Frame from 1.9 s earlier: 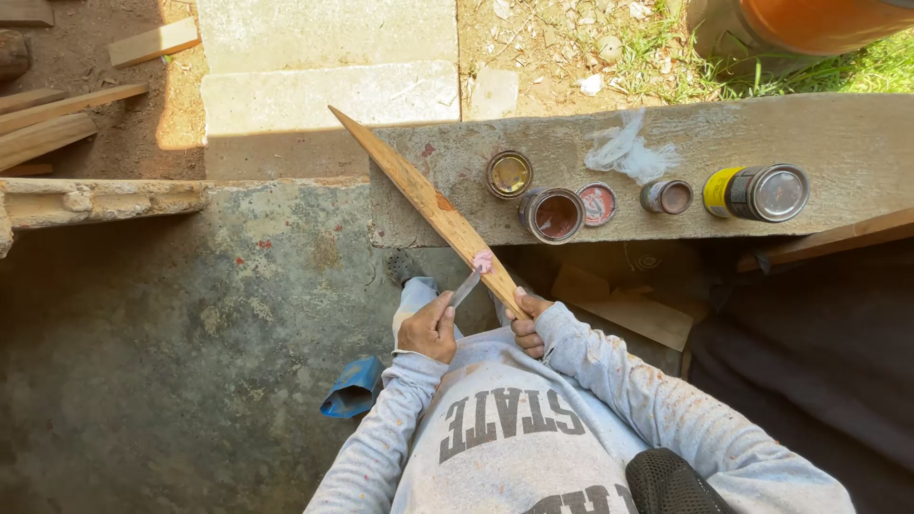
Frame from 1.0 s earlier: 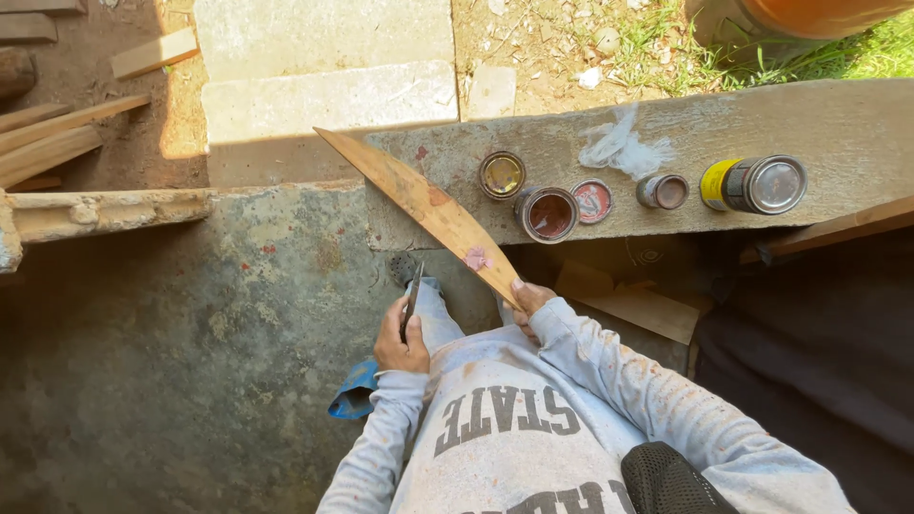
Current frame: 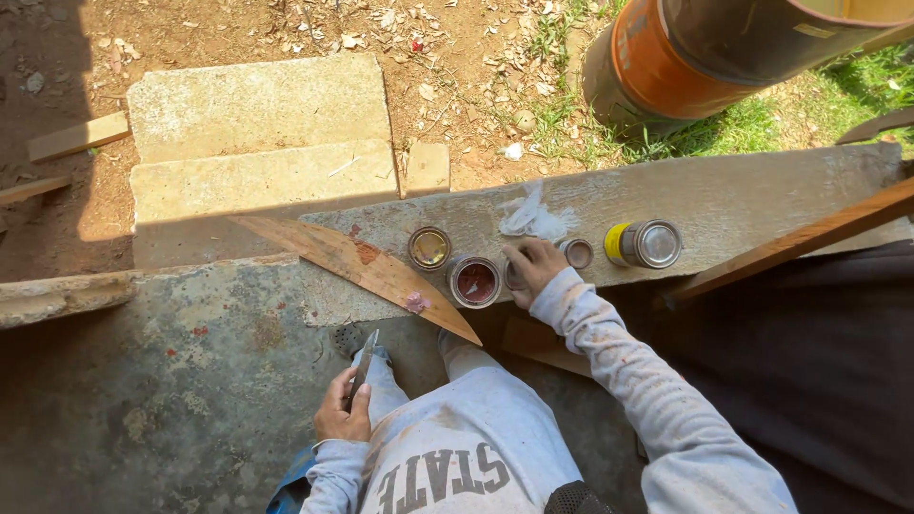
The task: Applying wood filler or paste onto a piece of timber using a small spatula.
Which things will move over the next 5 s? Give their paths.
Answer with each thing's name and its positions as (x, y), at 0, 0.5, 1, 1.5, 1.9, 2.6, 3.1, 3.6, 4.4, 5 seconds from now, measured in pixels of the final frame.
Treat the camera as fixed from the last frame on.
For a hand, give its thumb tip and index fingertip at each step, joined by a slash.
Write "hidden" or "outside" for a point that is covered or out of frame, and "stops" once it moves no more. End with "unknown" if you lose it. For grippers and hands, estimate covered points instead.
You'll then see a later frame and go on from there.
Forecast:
knife with dark handle: (358, 374) (361, 376) (341, 380) (330, 389) (349, 382) (484, 322) (512, 295) (510, 296) (511, 295) (474, 330)
metal can with blue label: (474, 281) (474, 281) (451, 287) (507, 250) stops
round metal can lid: (514, 268) (469, 289) (450, 288) (509, 250) stops
small jar of dark paste: (574, 253) (574, 253) (574, 253) (574, 253) (574, 253) (528, 297) (540, 304) (535, 300) (529, 300) (517, 313)
small brown jar cap: (580, 254) (580, 254) (580, 254) (580, 254) (580, 254) (529, 299) (549, 306) (545, 299) (574, 264) (563, 261)
left hand: (366, 387)/(353, 368) (366, 390)/(354, 372) (347, 400)/(332, 383) (336, 408)/(324, 391) (351, 403)/(340, 385) (481, 327)/(475, 330) (511, 301)/(503, 300) (511, 299)/(502, 305) (509, 298)/(505, 300) (461, 351)/(465, 329)
right hand: (517, 287)/(506, 248) (476, 319)/(486, 271) (439, 309)/(441, 241) (540, 202)/(581, 166) (607, 187)/(626, 182) (516, 304)/(537, 273) (517, 312)/(535, 274) (514, 314)/(529, 274) (560, 291)/(579, 256) (512, 324)/(528, 293)

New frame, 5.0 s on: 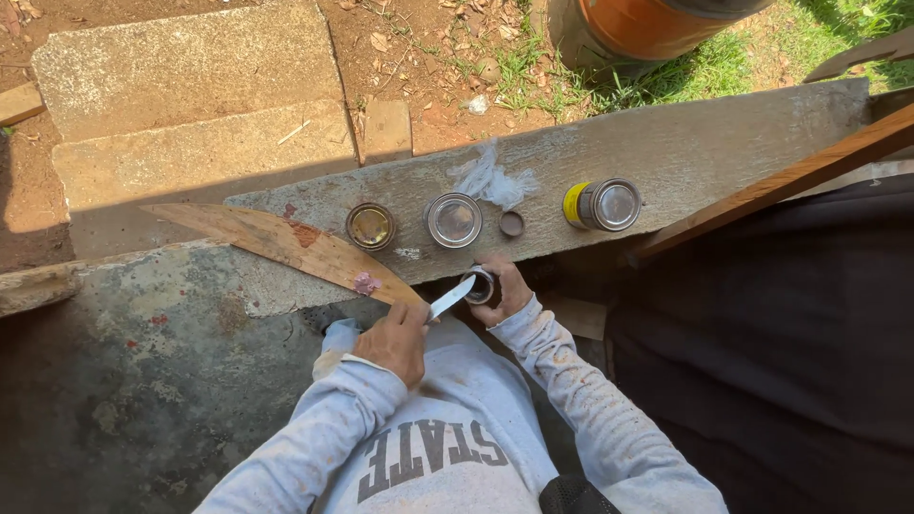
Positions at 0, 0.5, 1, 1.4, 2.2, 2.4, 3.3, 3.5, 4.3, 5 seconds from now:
knife with dark handle: (431, 310) (386, 336) (411, 344) (400, 348) (418, 349) (402, 358) (420, 356) (420, 351) (407, 355) (410, 356)
small jar of dark paste: (478, 287) (459, 318) (451, 326) (450, 324) (463, 329) (462, 327) (450, 338) (451, 330) (459, 316) (454, 324)
left hand: (420, 331)/(422, 309) (439, 332)/(436, 326) (410, 356)/(416, 345) (393, 367)/(394, 351) (432, 357)/(427, 351) (439, 344)/(428, 341) (424, 356)/(436, 344) (424, 353)/(433, 341) (404, 364)/(411, 351) (419, 354)/(426, 343)
right hand: (474, 299)/(486, 266) (462, 330)/(446, 301) (455, 343)/(435, 317) (451, 348)/(435, 317) (462, 353)/(448, 328) (464, 356)/(453, 333) (438, 341)/(430, 318) (432, 333)/(434, 309) (434, 341)/(445, 301) (440, 341)/(440, 310)

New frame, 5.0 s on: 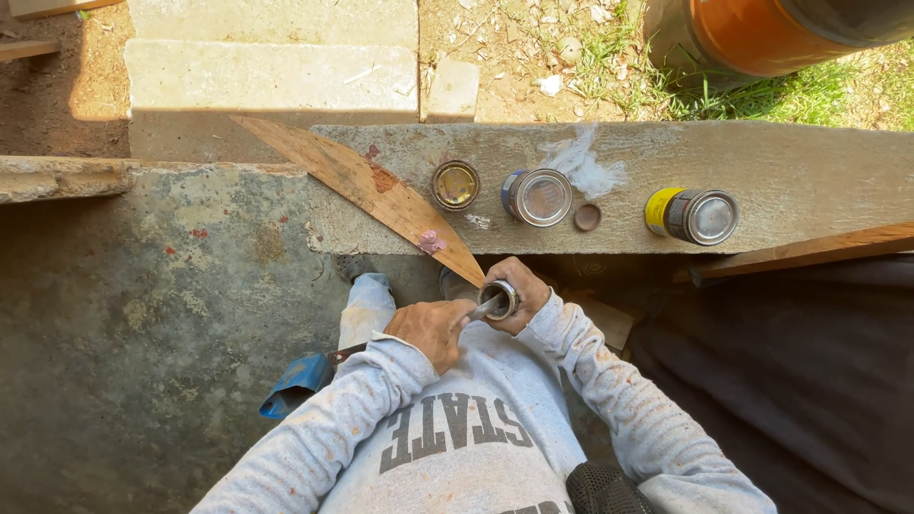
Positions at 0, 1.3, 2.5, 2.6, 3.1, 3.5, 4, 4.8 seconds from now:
knife with dark handle: (454, 321) (436, 327) (458, 332) (460, 325) (437, 324) (445, 316) (441, 341) (449, 330)
small jar of dark paste: (498, 300) (503, 309) (493, 325) (499, 311) (509, 297) (506, 304) (488, 311) (495, 311)
left hand: (464, 322)/(471, 312) (431, 334)/(440, 322) (458, 333)/(470, 325) (466, 329)/(475, 316) (437, 331)/(442, 316) (437, 339)/(441, 322) (481, 338)/(469, 328) (453, 333)/(461, 320)
right hand: (481, 314)/(490, 282) (500, 336)/(490, 297) (491, 327)/(483, 304) (486, 321)/(484, 294) (489, 318)/(498, 285) (486, 327)/(496, 290) (487, 328)/(480, 297) (480, 321)/(488, 288)

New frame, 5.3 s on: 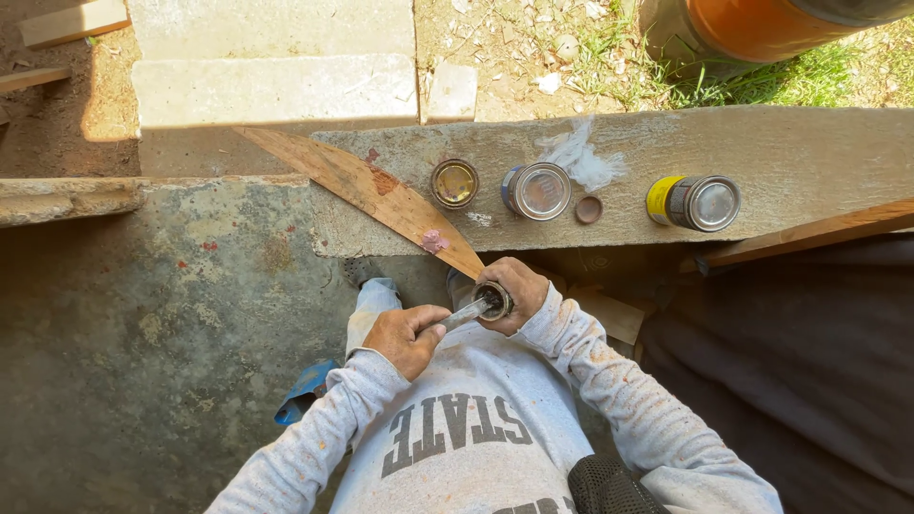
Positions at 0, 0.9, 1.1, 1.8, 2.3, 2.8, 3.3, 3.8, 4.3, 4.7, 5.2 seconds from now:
knife with dark handle: (440, 326) (434, 324) (448, 319) (422, 333) (424, 312) (416, 274) (410, 277) (419, 263) (410, 272) (414, 267) (413, 261)
small jar of dark paste: (491, 300) (500, 302) (500, 305) (485, 318) (512, 263) (496, 241) stops
left hand: (440, 330)/(448, 314) (434, 331)/(440, 316) (444, 335)/(446, 324) (464, 333)/(465, 326) (413, 319)/(424, 310) (408, 297)/(415, 268) (406, 306)/(409, 277) (415, 290)/(419, 263) (402, 298)/(410, 271) (408, 289)/(407, 273) (413, 295)/(419, 256)
right hand: (478, 314)/(482, 277) (482, 324)/(489, 286) (481, 324)/(488, 289) (484, 325)/(476, 300) (481, 281)/(515, 241) (495, 272)/(526, 261) (465, 271)/(466, 289) stops

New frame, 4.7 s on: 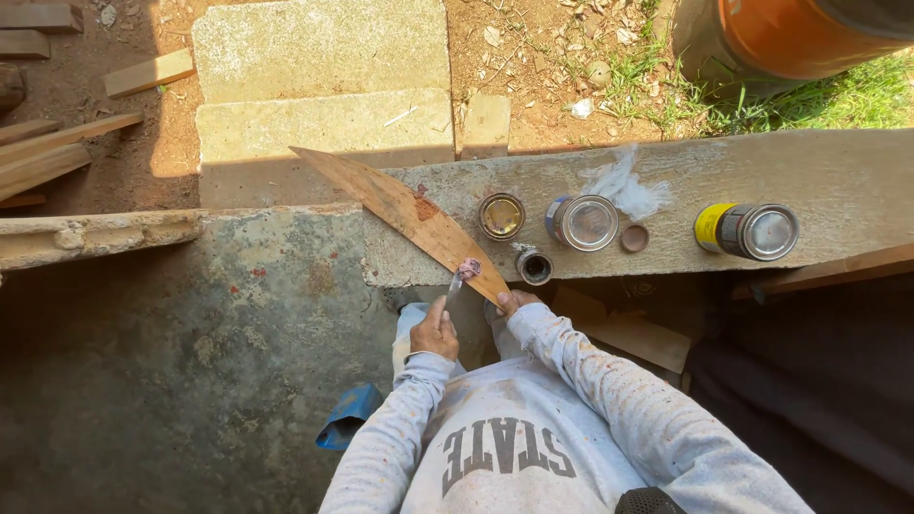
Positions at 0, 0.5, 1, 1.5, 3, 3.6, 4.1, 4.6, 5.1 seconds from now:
knife with dark handle: (451, 293) (451, 287) (451, 290) (454, 285) (455, 306) (431, 276) (457, 301) (437, 297) (422, 303)
left hand: (446, 315)/(445, 298) (451, 321)/(457, 282) (445, 336)/(451, 291) (454, 324)/(455, 279) (450, 345)/(456, 297) (428, 290)/(426, 284) (450, 308)/(444, 305) (436, 306)/(430, 302) (413, 314)/(413, 313)

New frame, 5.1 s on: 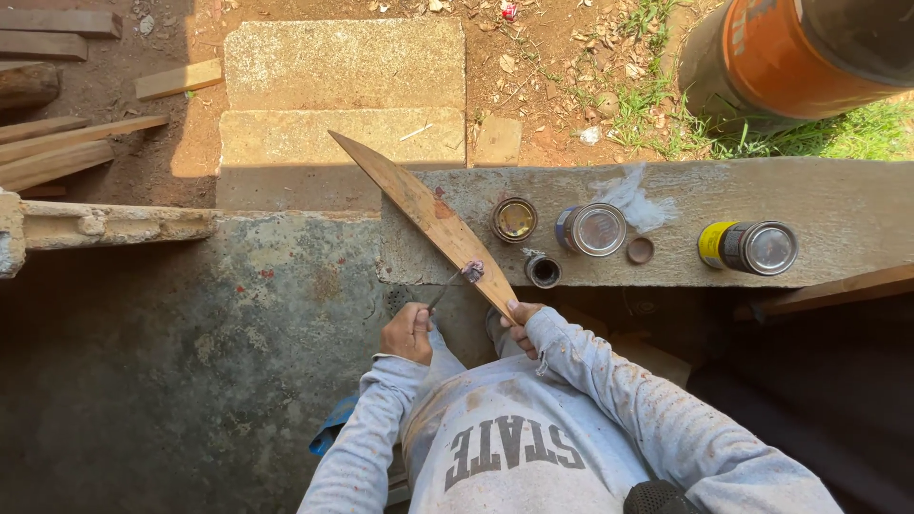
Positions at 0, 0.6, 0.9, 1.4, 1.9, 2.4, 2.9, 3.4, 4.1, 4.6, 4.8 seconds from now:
curved pointed wooden board: (433, 220) (433, 216) (435, 221) (431, 218) (459, 213) (459, 213) (459, 213) (459, 213) (459, 213) (459, 213) (465, 220)
knife with dark handle: (436, 301) (458, 280) (443, 314) (445, 308) (519, 288) (505, 296) (503, 290) (472, 302) (501, 297) (471, 300) (472, 303)
small jar of dark paste: (543, 270) (543, 270) (543, 270) (543, 270) (549, 282) (538, 280) (542, 279) (537, 292) (546, 282) (555, 279) (555, 279)
left hand: (427, 311)/(426, 310) (460, 280)/(456, 300) (439, 314)/(429, 330) (437, 322)/(433, 312) (514, 306)/(513, 293) (531, 296)/(518, 282) (514, 301)/(512, 292) (514, 301)/(518, 299) (501, 298)/(504, 288) (459, 330)/(469, 299) (467, 338)/(474, 301)
right hand: (512, 305)/(509, 325) (513, 303)/(510, 324) (513, 303)/(511, 327) (510, 304)/(518, 309) (532, 289)/(554, 259) (535, 295)/(538, 259) (544, 290)/(543, 260) (543, 296)/(541, 270) (542, 293)/(558, 255) (545, 317)/(573, 304) (516, 305)/(519, 307)

